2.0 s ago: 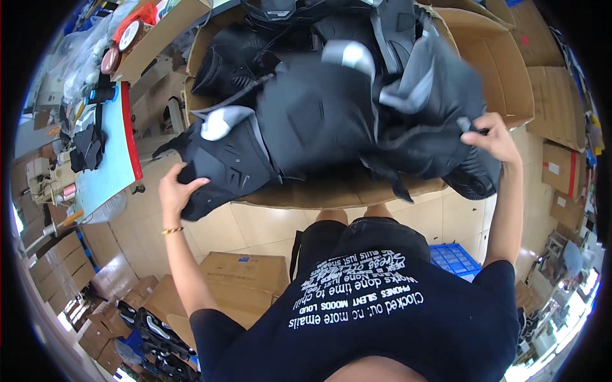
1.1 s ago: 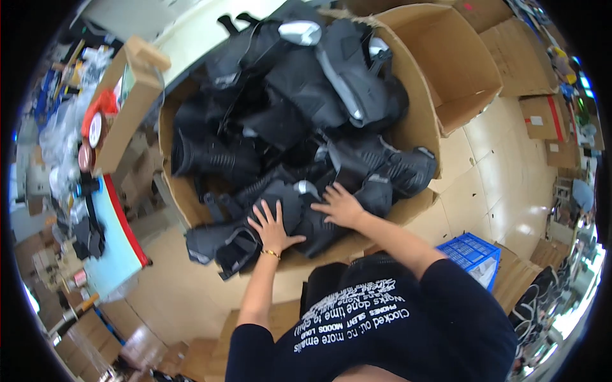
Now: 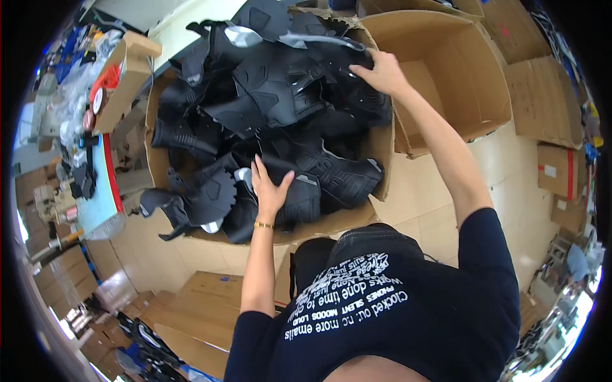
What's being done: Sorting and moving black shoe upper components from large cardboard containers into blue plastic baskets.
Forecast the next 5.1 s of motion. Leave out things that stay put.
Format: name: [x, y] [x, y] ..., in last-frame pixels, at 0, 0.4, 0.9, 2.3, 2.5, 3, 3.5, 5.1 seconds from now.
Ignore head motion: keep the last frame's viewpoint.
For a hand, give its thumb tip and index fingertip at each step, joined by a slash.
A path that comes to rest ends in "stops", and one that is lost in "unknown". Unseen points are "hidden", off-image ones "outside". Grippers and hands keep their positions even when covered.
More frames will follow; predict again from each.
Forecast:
black shoe upper with reflective heel: [277, 196] [285, 208] stops
black shoe upper with grey lining: [339, 67] [347, 109] [348, 146] stops
black boot upper with buckles: [225, 43] [225, 43] [225, 43] [205, 223] [204, 221] [200, 214] [200, 220] [210, 239]
black boot upper with ribbed panel: hidden hidden hidden [171, 103] [171, 103] [194, 82] [133, 109] [163, 175]
black boot upper with two straps: [277, 84] [277, 84] [277, 84] [277, 84] [277, 84] [277, 84] [277, 84] [282, 72]
left hand: [292, 177]/[258, 157] [297, 195]/[266, 182] [274, 209]/[243, 194] [200, 231]/[170, 220] [214, 215]/[181, 204] [214, 206]/[183, 203] [211, 197]/[181, 194] [214, 192]/[181, 178]
right hand: [353, 71]/[359, 57] [364, 171]/[379, 140] [292, 119]/[316, 102] [245, 199]/[236, 199] [237, 195]/[227, 188] [222, 90]/[217, 71] [176, 94]/[174, 83] [303, 102]/[292, 89]

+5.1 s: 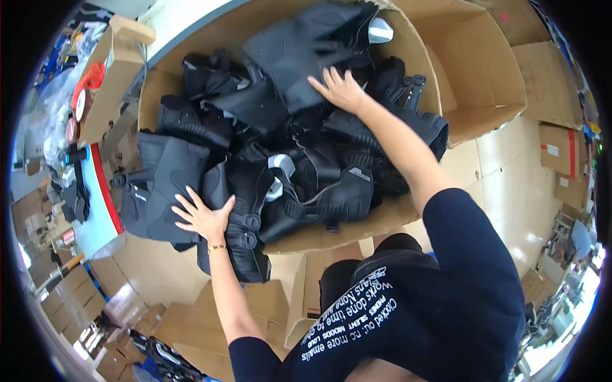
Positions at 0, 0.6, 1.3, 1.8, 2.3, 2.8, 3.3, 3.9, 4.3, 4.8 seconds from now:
black boot upper with two straps: [306, 53] [276, 226] [287, 206] [287, 211] [289, 195] [291, 200] [293, 192] [293, 192] [293, 192] hidden
black boot upper with white toe: [373, 38] [373, 38] [355, 38] [343, 38] [478, 132] [371, 167] [384, 169] [390, 144] [389, 133] hidden
left hand: [230, 200]/[187, 188] [215, 194]/[193, 184] [242, 215]/[205, 189] [239, 218]/[200, 193] [243, 201]/[203, 184] [246, 192]/[206, 176] [250, 212]/[207, 190] [408, 190]/[406, 141] [401, 161]/[389, 133] [479, 132]/[473, 124]
right hand: [330, 87]/[318, 72] [325, 283]/[305, 271] [363, 45]/[377, 55] [349, 20]/[365, 28] unknown

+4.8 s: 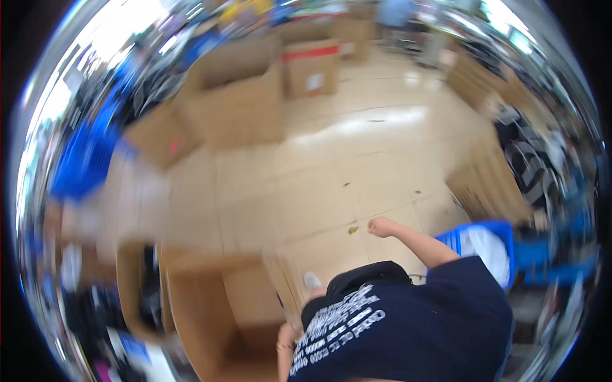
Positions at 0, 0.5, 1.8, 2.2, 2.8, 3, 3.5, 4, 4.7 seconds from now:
left hand: [300, 326]/[293, 325] [227, 232]/[225, 229] [152, 223]/[152, 224] [151, 229]/[153, 230] [124, 243]/[126, 243] [106, 253]/[108, 255] [120, 243]/[123, 241] [109, 244]/[112, 242] [97, 262]/[98, 261]
right hand: [369, 233]/[372, 231] [387, 217]/[387, 216] [216, 129]/[219, 130] [156, 140]/[158, 141] [118, 173]/[120, 174] [121, 166]/[122, 168] [90, 218]/[91, 217] [82, 265]/[83, 265] [94, 304]/[95, 305]

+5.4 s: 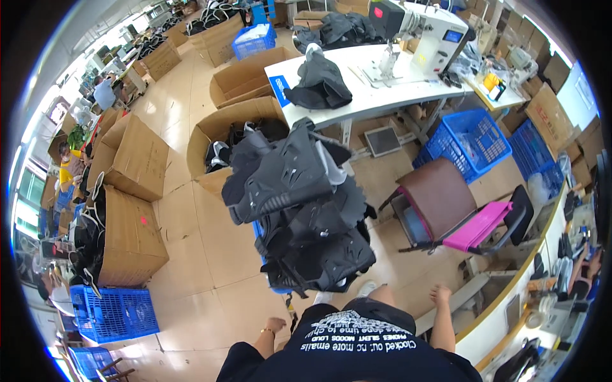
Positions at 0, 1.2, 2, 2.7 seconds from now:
left hand: [282, 323]/[283, 322] [377, 302]/[373, 300] [380, 292]/[378, 291] [405, 209]/[401, 206]
right hand: [443, 280]/[435, 285] [509, 233]/[510, 236] [508, 235]/[510, 236] [518, 226]/[520, 238]

